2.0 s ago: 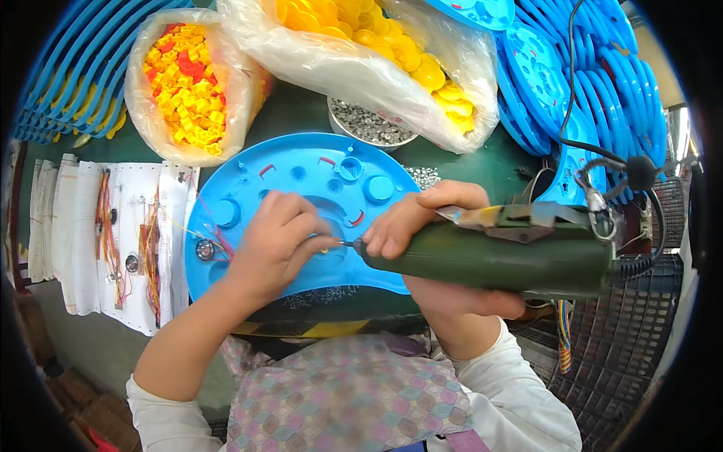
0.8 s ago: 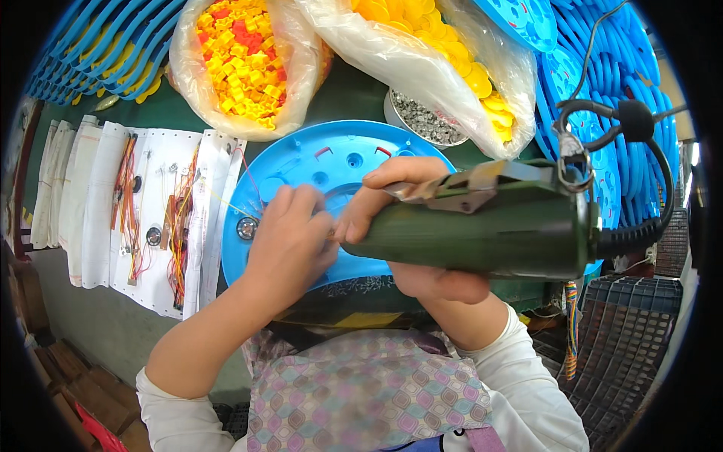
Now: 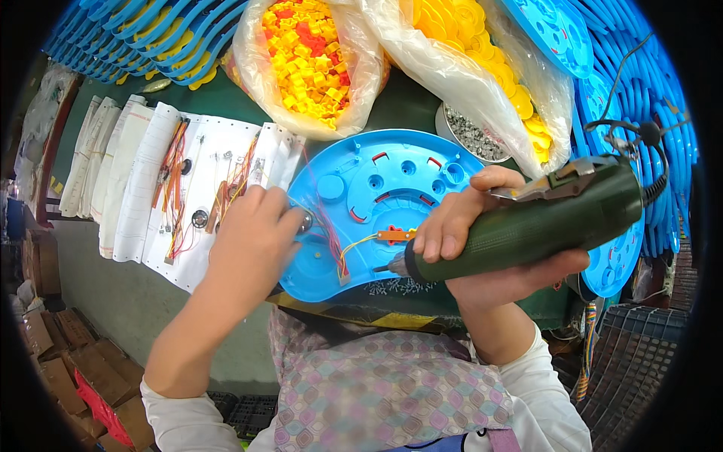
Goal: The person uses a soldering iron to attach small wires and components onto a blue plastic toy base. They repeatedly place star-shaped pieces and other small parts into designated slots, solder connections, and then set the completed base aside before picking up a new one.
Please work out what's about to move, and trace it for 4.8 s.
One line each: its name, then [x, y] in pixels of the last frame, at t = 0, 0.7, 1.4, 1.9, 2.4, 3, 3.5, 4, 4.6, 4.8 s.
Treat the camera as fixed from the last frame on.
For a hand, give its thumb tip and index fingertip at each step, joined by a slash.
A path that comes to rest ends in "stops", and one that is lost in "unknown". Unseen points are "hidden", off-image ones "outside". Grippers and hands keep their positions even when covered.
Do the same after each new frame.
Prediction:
green electric screwdriver: [522, 224] [587, 242] [607, 240] [597, 246] [610, 254] [602, 260] [586, 272] [577, 270] [593, 270] [580, 274]
blue toy base with wiring: [382, 212] [382, 212] [395, 213] [416, 214] [431, 213] [431, 213] [411, 212] [402, 211] [393, 209] [393, 209]
small round speaker: [303, 221] [444, 168] [450, 176] [453, 176] stops
bundle of thin colored wires: [333, 243] [350, 180] [349, 183] [370, 182] [383, 189] stops
left hand: [291, 238]/[295, 220] [439, 180]/[443, 163] [436, 182]/[448, 170] [461, 205]/[479, 184] [487, 237]/[503, 219] [469, 250]/[477, 242] [452, 263]/[458, 249] [451, 264]/[457, 249] [452, 264]/[453, 252] [423, 261]/[428, 246]
right hand: [597, 277]/[477, 162] [590, 243]/[577, 183] [620, 241]/[603, 198] [589, 243]/[581, 209] [631, 276]/[614, 215] [617, 287]/[598, 221] [583, 293]/[568, 229] [555, 290]/[552, 228] [605, 312]/[583, 218] [594, 339]/[571, 217]

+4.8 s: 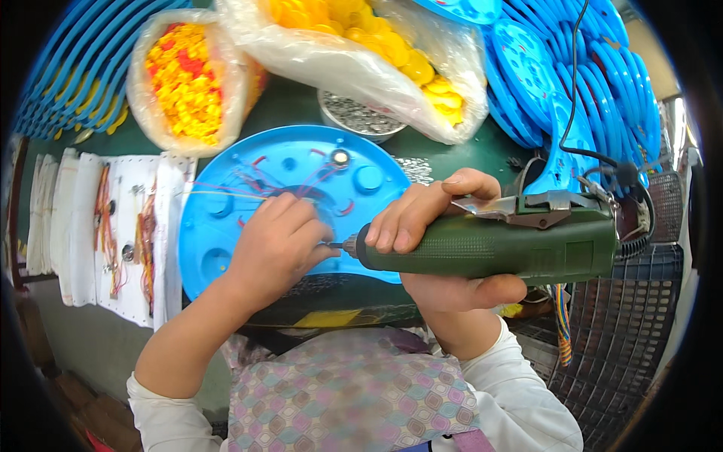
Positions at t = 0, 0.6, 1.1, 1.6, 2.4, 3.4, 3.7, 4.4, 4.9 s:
green electric screwdriver: [486, 240] [287, 270] [236, 248] [233, 245] [338, 192] [481, 103] [506, 116] [520, 125] [541, 129]
blue toy base with wiring: [299, 206] [299, 206] [292, 215] [303, 209] [306, 210] [304, 233] stops
left hand: [328, 255]/[324, 239] [243, 277]/[228, 270] [246, 303]/[205, 284] [246, 294]/[218, 285] [234, 293]/[223, 276] [359, 137]/[362, 129] [364, 137]/[365, 127] [366, 143]/[367, 130] [361, 134]/[359, 124]
right hand: [533, 318]/[453, 171] [395, 382]/[239, 188] [237, 314]/[215, 192] [213, 301]/[209, 200] [394, 209]/[294, 142] [487, 106]/[449, 71] [542, 139]/[478, 69] [562, 172]/[497, 70] [581, 173]/[514, 75]

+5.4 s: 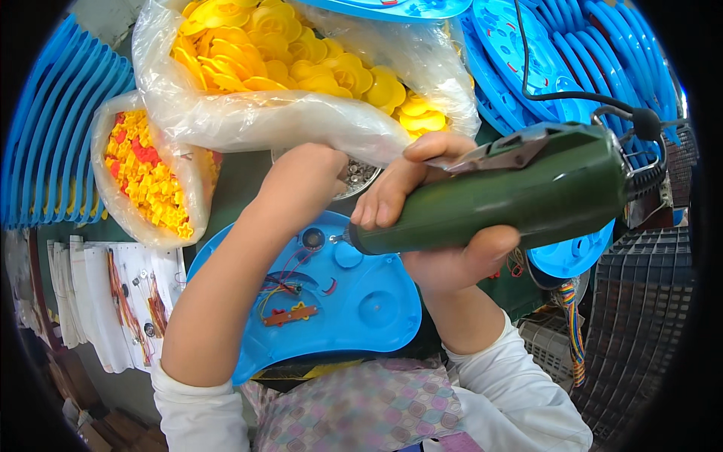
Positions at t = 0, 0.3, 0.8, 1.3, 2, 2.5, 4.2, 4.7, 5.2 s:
green electric screwdriver: [491, 194] [465, 209] [447, 194] [434, 207] [414, 217] [405, 201] [483, 178] [491, 187] [491, 187]
bundle of thin colored wires: [280, 285] [280, 285] [280, 285] [280, 285] [280, 285] [280, 285] [266, 293] [268, 288] [272, 275]
left hand: [337, 182]/[333, 176] [337, 175]/[336, 168] [308, 251]/[310, 242] [307, 252]/[307, 218] [300, 258]/[293, 231] [306, 254]/[297, 241] [241, 309]/[244, 295] [260, 314]/[256, 308] [272, 296]/[276, 265]
right hand: [540, 247]/[401, 135] [482, 259]/[383, 149] [452, 243]/[368, 153] [465, 270]/[336, 145] [485, 262]/[346, 154] [445, 241]/[336, 150] [487, 178]/[565, 164] [289, 291]/[296, 280] [294, 291]/[298, 278]

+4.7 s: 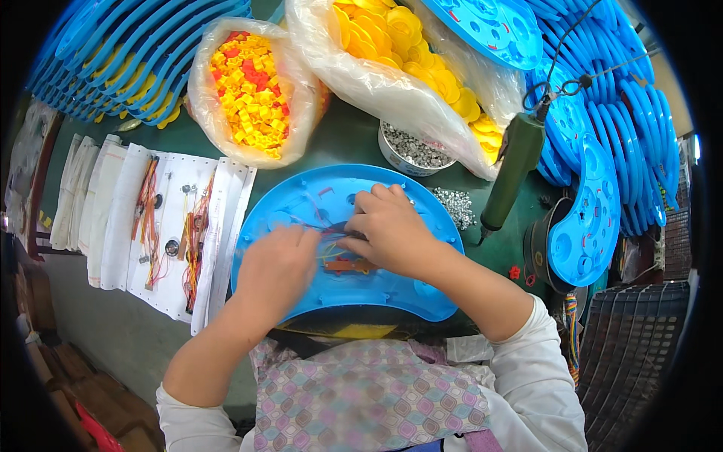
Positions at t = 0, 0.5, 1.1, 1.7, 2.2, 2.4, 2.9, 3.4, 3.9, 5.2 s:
bundle of thin colored wires: [330, 234] [348, 218] [351, 213] [346, 226] [360, 224] [362, 225] [367, 230] [368, 231] [368, 230] hidden
left hand: [313, 258]/[311, 250] [349, 232]/[350, 212] [334, 214]/[332, 197] [332, 231]/[320, 212] [334, 231]/[329, 221] [337, 234]/[335, 214] [352, 227]/[353, 205] [350, 224]/[361, 202] [346, 227]/[360, 201] unknown
right hand: [345, 244]/[354, 236] [357, 241]/[362, 231] [356, 203]/[348, 190] [348, 212]/[344, 209] [370, 204]/[367, 198] [372, 201]/[372, 195] [372, 207]/[369, 201] [385, 215]/[380, 202] [389, 220]/[393, 217] [413, 243]/[411, 230]

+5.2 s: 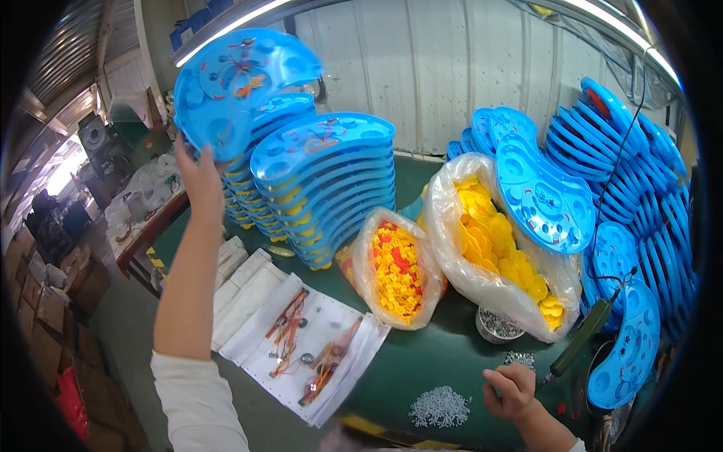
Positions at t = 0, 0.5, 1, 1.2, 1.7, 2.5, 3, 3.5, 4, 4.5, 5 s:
blue toy base with wiring: [235, 85] [241, 97] [252, 106] stops
bare blue toy base: [544, 198] [544, 198] [544, 198] [544, 198] [544, 198] [544, 198] [554, 183] [557, 198] stops
yellow plastic flower: hidden hidden hidden hidden hidden hidden hidden [483, 246] [440, 269] [391, 395] [403, 402]
teal plastic flower: hidden hidden hidden hidden hidden hidden hidden [493, 209] [520, 242] [484, 399] [485, 402]
teal plastic flower: hidden hidden hidden hidden hidden hidden hidden hidden [514, 251] [535, 290] [535, 290]
left hand: [210, 147]/[187, 135] [203, 130]/[198, 119] [441, 289]/[461, 280] [477, 307]/[481, 291] [446, 239]/[450, 222] [453, 252]/[475, 223] [453, 268]/[472, 246] [465, 268]/[471, 244] [417, 261]/[402, 246] [371, 408]/[378, 401] [390, 406]/[399, 392]
right hand: [486, 384]/[486, 374] [466, 366]/[463, 351] [516, 279]/[520, 272] [506, 284]/[511, 278] [494, 275]/[505, 259] [473, 239]/[471, 219] [508, 213]/[507, 203] [490, 220]/[495, 207] [524, 239]/[527, 224] [481, 394]/[477, 383] [502, 346]/[507, 338]

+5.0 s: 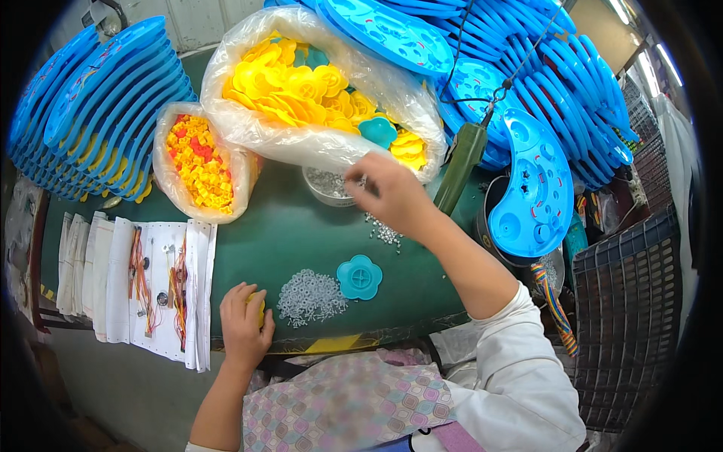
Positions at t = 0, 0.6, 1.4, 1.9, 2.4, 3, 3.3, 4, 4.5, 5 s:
bare blue toy base: [390, 32] [390, 32] [388, 31] [333, 259] [299, 224] [315, 258] [308, 261] [304, 260] [290, 268] [290, 268]
teal plastic flower: [359, 277] [383, 272] [378, 282] [378, 282] [378, 282] hidden hidden hidden hidden hidden
left hand: [266, 314]/[264, 295] [329, 295]/[332, 279] [343, 304]/[343, 287] [164, 259]/[204, 249] [205, 316]/[203, 288] [232, 311]/[214, 292] [235, 312]/[217, 292] [248, 302]/[228, 283] [262, 294]/[262, 284] [230, 194]/[226, 184]
right hand: [349, 202]/[352, 191] [385, 275]/[386, 268] [389, 56]/[396, 60] [337, 160]/[321, 136] [383, 218]/[368, 185] [386, 269]/[391, 241] [388, 268]/[393, 240] [394, 265]/[402, 223] [375, 256]/[382, 207] [236, 174]/[232, 169]

